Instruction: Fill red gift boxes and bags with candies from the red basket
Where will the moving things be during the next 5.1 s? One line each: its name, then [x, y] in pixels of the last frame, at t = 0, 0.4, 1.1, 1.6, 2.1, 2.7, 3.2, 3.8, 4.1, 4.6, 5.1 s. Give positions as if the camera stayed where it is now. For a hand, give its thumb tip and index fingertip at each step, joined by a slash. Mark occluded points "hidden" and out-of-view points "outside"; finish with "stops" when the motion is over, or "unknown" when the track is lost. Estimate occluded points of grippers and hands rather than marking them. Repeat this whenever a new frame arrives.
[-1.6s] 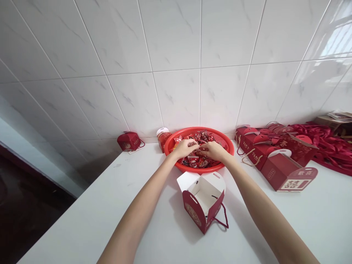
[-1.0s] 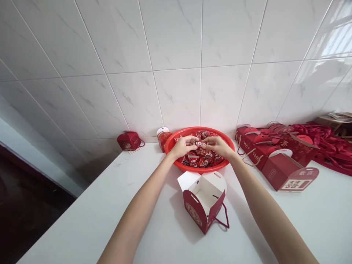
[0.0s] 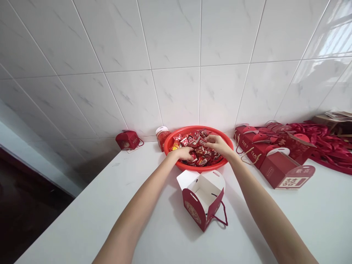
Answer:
left hand: [192, 160]/[195, 151] [194, 161]/[196, 157] [193, 156]/[199, 155] [194, 165]/[189, 162] [194, 167]/[191, 163] [199, 168]/[196, 165] [200, 158]/[202, 155] [200, 143]/[200, 144] [202, 145]/[199, 147] [200, 141]/[199, 147] [198, 147]/[200, 141]

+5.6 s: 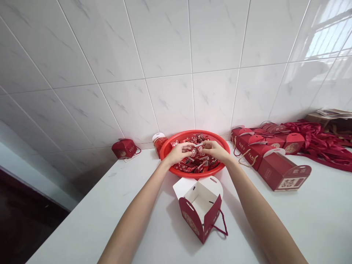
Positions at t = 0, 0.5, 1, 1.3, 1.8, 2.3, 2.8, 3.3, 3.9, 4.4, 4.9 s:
handful of red wrapped candies: [198, 147] [200, 145] [202, 145] [200, 145] [197, 150] [209, 141] [208, 142] [208, 141] [205, 141] [204, 140] [197, 141]
left hand: [194, 153]/[195, 146] [193, 155]/[191, 145] [190, 153]/[191, 148] [192, 149]/[190, 146] [195, 148]/[193, 146] [193, 166]/[194, 166] [192, 172]/[199, 166] [195, 152]/[197, 151] [190, 148]/[194, 145] [190, 146]/[194, 141] [191, 146]/[191, 139]
right hand: [198, 150]/[200, 149] [199, 148]/[201, 147] [200, 147]/[202, 147] [199, 148]/[200, 146] [198, 156]/[197, 155] [205, 141]/[208, 142] [203, 141]/[205, 142] [205, 139]/[207, 140] [201, 141]/[205, 142] [201, 141]/[205, 143] [199, 141]/[201, 140]

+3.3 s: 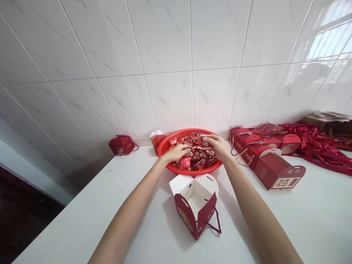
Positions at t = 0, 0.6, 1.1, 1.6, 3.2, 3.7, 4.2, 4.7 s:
red gift box with round gold emblem: [195, 206] [195, 206] [195, 206] [195, 206] [192, 215] [191, 215] [189, 222] [181, 219]
handful of red wrapped candies: [206, 140] [203, 140] [201, 139] [194, 139] [189, 215] hidden hidden hidden
left hand: [193, 150]/[195, 150] [188, 147]/[192, 144] [188, 144]/[192, 140] [189, 144]/[189, 137] [180, 229]/[183, 203] [184, 212]/[182, 206] [186, 218]/[190, 205] [181, 219]/[174, 199]
right hand: [202, 138]/[205, 139] [199, 139]/[203, 141] [199, 139]/[202, 141] [196, 139]/[199, 139] [211, 204]/[212, 189] [204, 196]/[204, 189] [207, 207]/[204, 204] [199, 227]/[207, 215]

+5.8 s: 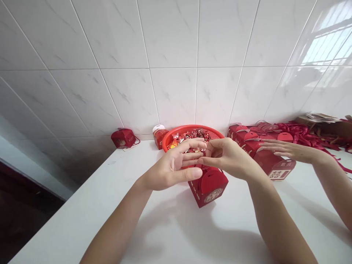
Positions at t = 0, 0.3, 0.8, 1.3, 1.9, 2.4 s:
red gift box with round gold emblem: [207, 183] [211, 181] [238, 157] [274, 166] stops
left hand: [203, 172]/[210, 147] [207, 188]/[217, 154] [195, 153]/[197, 147] [192, 153]/[193, 153] stops
right hand: [200, 159]/[211, 162] [207, 155]/[216, 164] [250, 123]/[252, 129] [271, 142]/[274, 146] [262, 146]/[269, 148] [213, 209]/[208, 208]

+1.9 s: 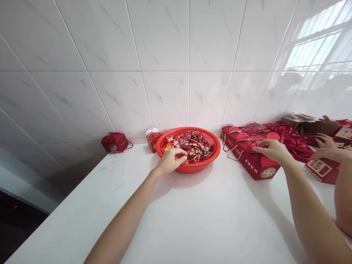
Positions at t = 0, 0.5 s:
right hand: [252, 146]/[259, 148] [208, 211]/[203, 210]

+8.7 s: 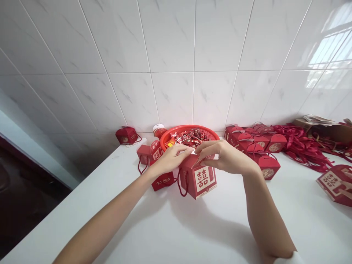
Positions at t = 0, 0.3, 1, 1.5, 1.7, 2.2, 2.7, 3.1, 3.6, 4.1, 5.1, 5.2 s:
red double-happiness gift box: [197, 176] [197, 183] [194, 194] [192, 191] [193, 190] [196, 193] stops
handful of red wrapped candies: hidden hidden hidden hidden hidden hidden hidden [192, 136] [193, 137] [196, 138] [204, 135] [204, 136]
left hand: [194, 148]/[192, 157] [191, 162]/[174, 167] [182, 194]/[190, 176] [180, 188]/[183, 172] [181, 184]/[183, 167] [199, 158]/[196, 156] [193, 158]/[195, 153] [203, 147]/[200, 142] [200, 144]/[198, 137] [197, 139]/[196, 134] unknown
right hand: [201, 161]/[196, 167] [203, 169]/[201, 180] [203, 182]/[215, 179] [208, 181]/[209, 174] [206, 177]/[210, 172] [207, 155]/[205, 154] [198, 144]/[197, 140] [195, 138]/[195, 137] [196, 144]/[196, 141] [196, 145]/[199, 142] [201, 134]/[206, 137] [201, 134]/[206, 138]

